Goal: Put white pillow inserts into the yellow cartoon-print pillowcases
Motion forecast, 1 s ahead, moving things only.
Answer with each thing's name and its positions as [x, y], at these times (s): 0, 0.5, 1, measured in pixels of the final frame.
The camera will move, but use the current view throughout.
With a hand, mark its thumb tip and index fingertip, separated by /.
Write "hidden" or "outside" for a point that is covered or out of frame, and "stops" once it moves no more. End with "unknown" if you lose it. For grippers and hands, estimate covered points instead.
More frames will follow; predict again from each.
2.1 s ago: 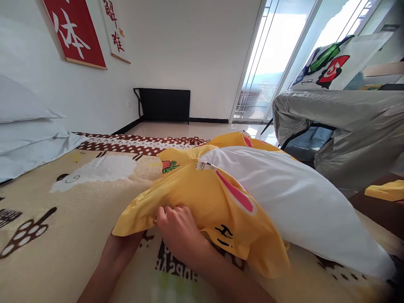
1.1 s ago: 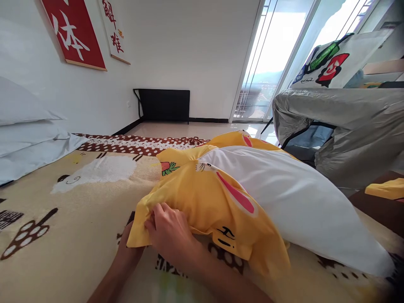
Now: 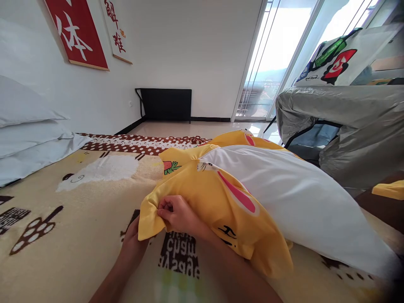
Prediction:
left hand: [157, 226]/[154, 220] [154, 223]/[152, 216] [150, 212]/[150, 213]
right hand: [159, 213]/[161, 215] [158, 220]/[160, 222] [156, 218]/[151, 222]

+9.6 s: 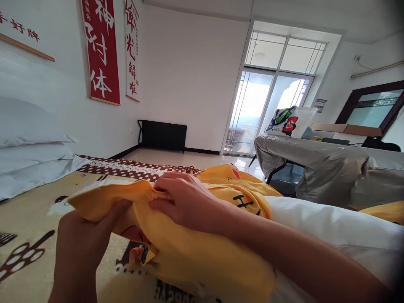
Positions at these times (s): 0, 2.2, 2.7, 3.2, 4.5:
yellow cartoon-print pillowcase: [193, 246] [200, 242] [196, 226] [206, 216] [181, 208]
white pillow insert: [322, 231] [334, 228] [313, 238] [340, 232] [281, 210]
right hand: [154, 201]/[165, 205] [172, 198]/[186, 204] [208, 192]/[211, 193] [245, 153]/[247, 167] [239, 180]/[236, 173]

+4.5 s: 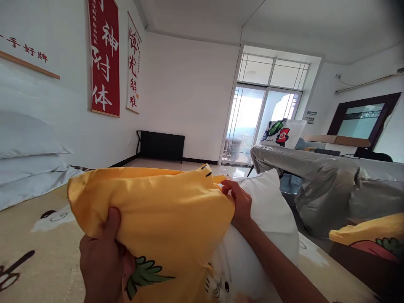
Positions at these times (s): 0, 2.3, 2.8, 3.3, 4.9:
yellow cartoon-print pillowcase: [164, 226] [130, 225] [139, 215] [155, 266] [157, 273]
white pillow insert: [262, 227] hidden [259, 227] [343, 289] outside
right hand: [226, 195]/[223, 187] [203, 234]/[185, 230] [207, 217]/[199, 220] outside [278, 246]/[285, 232]

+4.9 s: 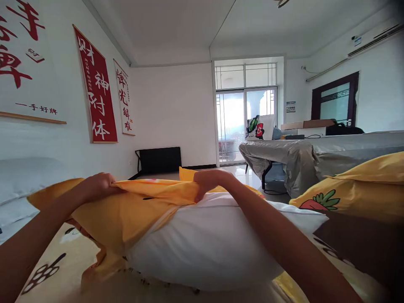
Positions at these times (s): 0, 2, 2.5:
yellow cartoon-print pillowcase: [136, 215] [140, 206] [195, 159]
white pillow insert: [211, 244] [203, 235] [201, 220]
right hand: [201, 199]/[204, 192] [209, 168]/[206, 170] [239, 156]/[239, 155]

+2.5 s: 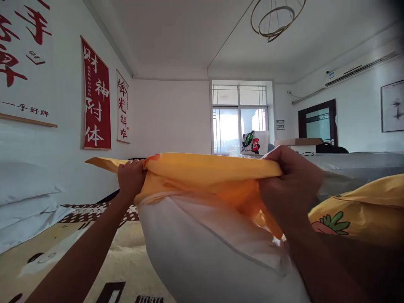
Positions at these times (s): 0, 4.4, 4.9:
yellow cartoon-print pillowcase: [202, 175] hidden [171, 257]
white pillow insert: [211, 257] hidden [201, 302]

